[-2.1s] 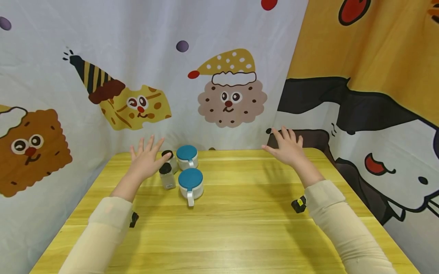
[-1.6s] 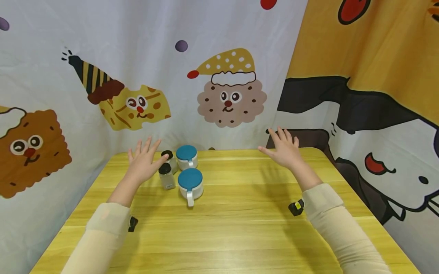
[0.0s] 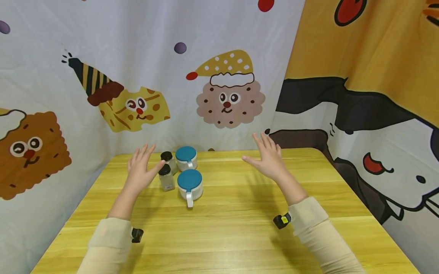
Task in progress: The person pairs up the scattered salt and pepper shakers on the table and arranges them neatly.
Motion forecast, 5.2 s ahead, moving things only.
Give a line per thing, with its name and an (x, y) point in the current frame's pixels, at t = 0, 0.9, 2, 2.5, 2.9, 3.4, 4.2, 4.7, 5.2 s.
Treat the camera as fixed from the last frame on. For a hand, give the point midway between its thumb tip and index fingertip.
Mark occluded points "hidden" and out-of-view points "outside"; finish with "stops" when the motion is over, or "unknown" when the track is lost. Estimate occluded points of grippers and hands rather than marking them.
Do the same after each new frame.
left hand: (159, 153) (160, 157) (159, 163) unknown

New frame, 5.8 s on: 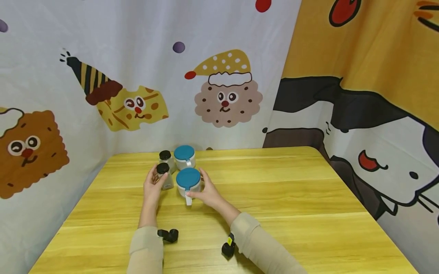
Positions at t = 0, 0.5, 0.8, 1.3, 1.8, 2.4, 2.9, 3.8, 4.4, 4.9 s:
left hand: (161, 169) (162, 168) (161, 168) (162, 168) (162, 168) (162, 168) (161, 168) (162, 168) (167, 167) (171, 166)

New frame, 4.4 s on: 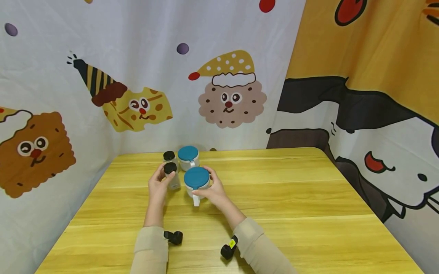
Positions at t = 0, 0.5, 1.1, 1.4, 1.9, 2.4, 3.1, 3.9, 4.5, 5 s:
glass shaker with black cap: (172, 176) (177, 174) (183, 173) (184, 173) (186, 172) (189, 171) (197, 172) (211, 177) (221, 182) (226, 183)
white pot with blue lid: (197, 183) (200, 181) (208, 179) (210, 179) (214, 179) (220, 179) (229, 178) (245, 178) (252, 180) (257, 181)
left hand: (171, 167) (175, 166) (181, 165) (183, 165) (184, 164) (188, 164) (195, 165) (211, 170) (222, 175) (226, 176)
right hand: (198, 178) (203, 178) (210, 175) (213, 175) (216, 176) (222, 176) (233, 175) (249, 175) (257, 177) (262, 178)

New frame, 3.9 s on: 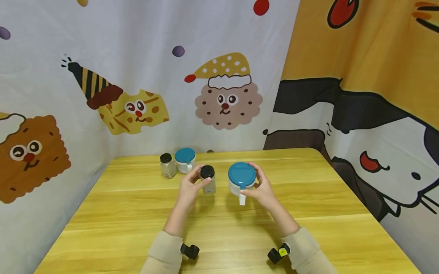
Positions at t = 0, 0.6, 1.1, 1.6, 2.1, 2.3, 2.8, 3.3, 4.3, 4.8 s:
glass shaker with black cap: (208, 179) (218, 184) (223, 184) (229, 187) (235, 188) (237, 189) (241, 190) (246, 191) (254, 194) (256, 195)
white pot with blue lid: (242, 180) (249, 181) (254, 182) (260, 185) (266, 186) (269, 187) (272, 190) (275, 190) (282, 192) (285, 193)
left hand: (208, 172) (219, 176) (223, 177) (231, 180) (236, 181) (238, 181) (243, 183) (247, 184) (256, 187) (259, 188)
right hand: (246, 176) (254, 178) (259, 179) (265, 181) (272, 183) (275, 184) (278, 186) (281, 187) (289, 189) (291, 189)

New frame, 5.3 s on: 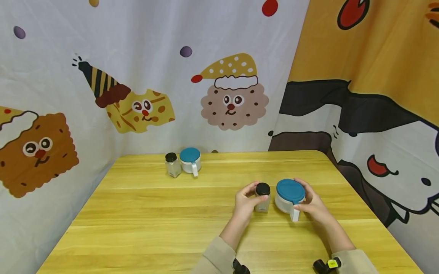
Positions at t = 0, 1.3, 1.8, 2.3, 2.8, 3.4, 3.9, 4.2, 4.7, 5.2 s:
right hand: (297, 192) (295, 194) (296, 195) (296, 195) (297, 194) (296, 191) (298, 188) (299, 186) (301, 181) (299, 178)

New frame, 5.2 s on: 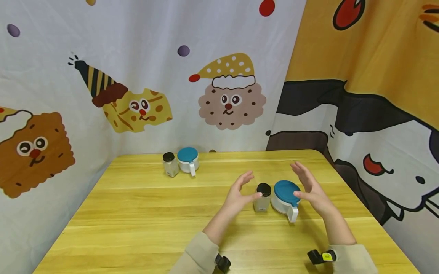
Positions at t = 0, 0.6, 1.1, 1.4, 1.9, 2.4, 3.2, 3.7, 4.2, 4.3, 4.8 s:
left hand: (259, 182) (255, 179) (247, 174) (242, 172) (231, 169) (223, 166) (203, 165) (194, 166) (187, 167) (185, 167) (178, 163)
right hand: (296, 177) (293, 173) (290, 170) (286, 169) (278, 165) (271, 164) (255, 164) (247, 166) (238, 165) (236, 165) (226, 164)

